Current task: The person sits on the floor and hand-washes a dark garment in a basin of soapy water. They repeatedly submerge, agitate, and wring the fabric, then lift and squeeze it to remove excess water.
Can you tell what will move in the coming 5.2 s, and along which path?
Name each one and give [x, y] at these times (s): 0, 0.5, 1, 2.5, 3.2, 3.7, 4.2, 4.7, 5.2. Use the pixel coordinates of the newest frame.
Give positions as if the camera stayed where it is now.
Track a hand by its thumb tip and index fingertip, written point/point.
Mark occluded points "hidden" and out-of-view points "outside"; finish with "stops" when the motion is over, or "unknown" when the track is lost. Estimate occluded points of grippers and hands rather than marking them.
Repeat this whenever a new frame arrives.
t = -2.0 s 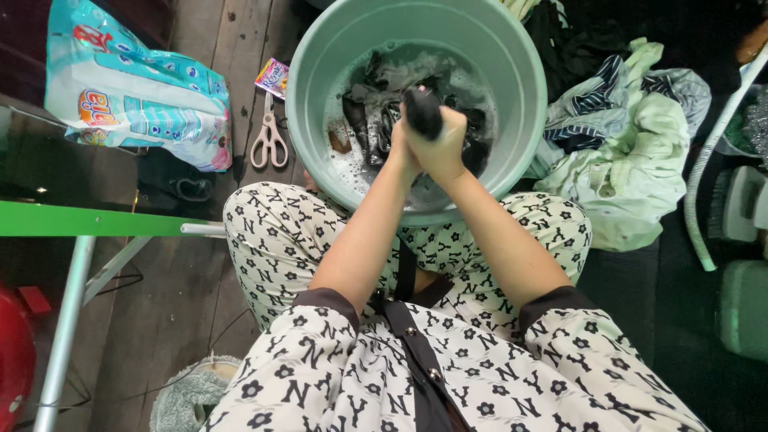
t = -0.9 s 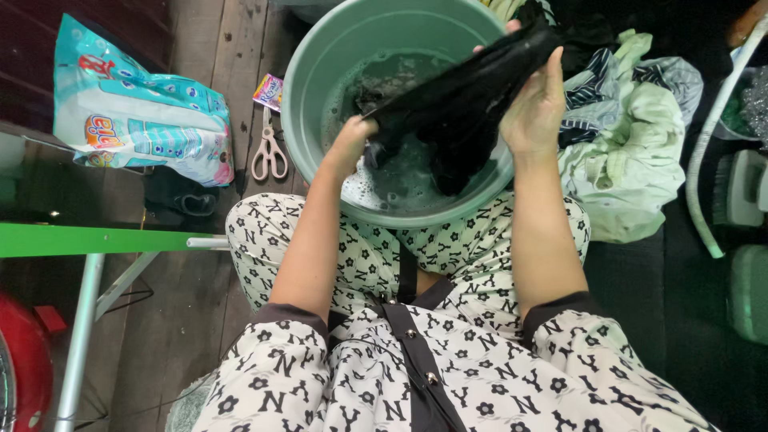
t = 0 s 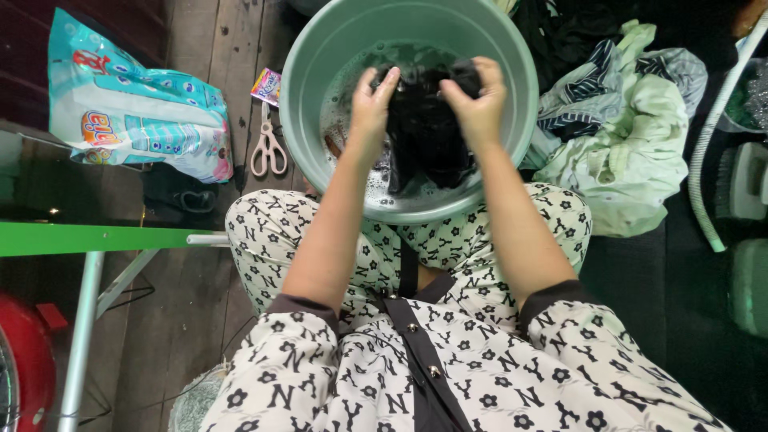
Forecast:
black garment: [426, 126] [409, 116] [420, 101] [440, 134] [394, 36] [437, 67] [397, 96] [411, 103] [426, 89]
left hand: [394, 76]/[391, 82] [341, 82]/[357, 67] [353, 122]/[370, 84] [441, 36]/[442, 43] outside [411, 134]/[381, 27] [406, 86]/[424, 73] [407, 91]/[435, 108] [404, 101]/[412, 84]
right hand: [445, 81]/[460, 68] [478, 95]/[463, 89] [481, 97]/[478, 83] [426, 71]/[457, 11] [442, 98]/[451, 65] [450, 39]/outside [455, 30]/[434, 27] [430, 55]/[428, 32] [444, 104]/[443, 61]

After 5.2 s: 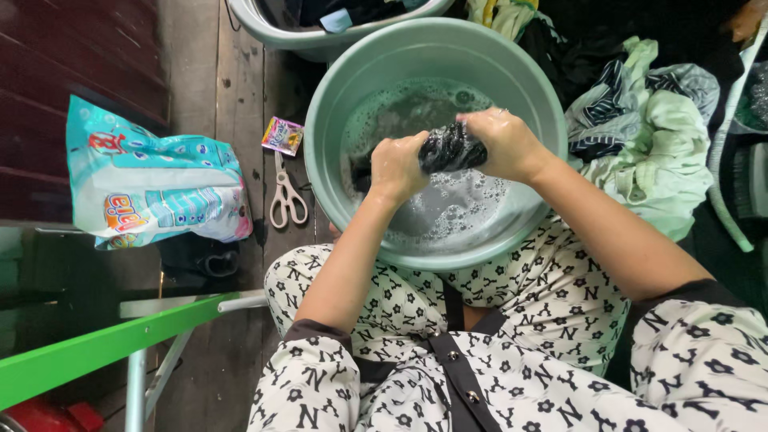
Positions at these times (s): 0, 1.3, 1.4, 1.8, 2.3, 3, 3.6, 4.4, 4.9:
black garment: [444, 149] [426, 167] [428, 167] [431, 171] [421, 149] [424, 132] [450, 145] [438, 155] [428, 164]
left hand: [424, 161]/[430, 145] [417, 147]/[419, 139] [418, 146]/[420, 136] [421, 144]/[422, 136] [411, 118]/[403, 112] [442, 120]/[442, 115] [446, 175]/[437, 134] [414, 145]/[411, 122] [406, 136]/[400, 120]
right hand: [464, 161]/[458, 124] [441, 215]/[418, 191] [442, 217]/[425, 184] [439, 222]/[422, 203] [432, 182]/[411, 178] [473, 101]/[478, 51] [491, 87]/[494, 91] [451, 189]/[448, 165] [433, 218]/[427, 197]

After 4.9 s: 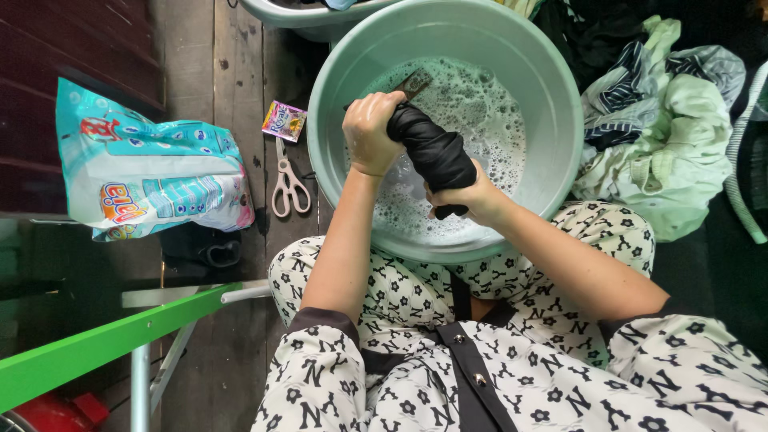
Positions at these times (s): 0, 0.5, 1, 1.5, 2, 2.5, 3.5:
black garment: [430, 146] [430, 122] [443, 71] [470, 150] [448, 147] [439, 114] [367, 44]
left hand: [408, 117]/[402, 99] [396, 100]/[392, 80] [420, 104]/[407, 88] [443, 132]/[442, 102] [428, 108]/[422, 105] [396, 91]/[398, 78] [314, 45]/[302, 28]
right hand: [435, 201]/[429, 180] [439, 169]/[434, 145] [443, 122]/[426, 106] [438, 150]/[426, 130] [409, 150]/[416, 119] [382, 154]/[407, 114] [357, 83]/[395, 24]

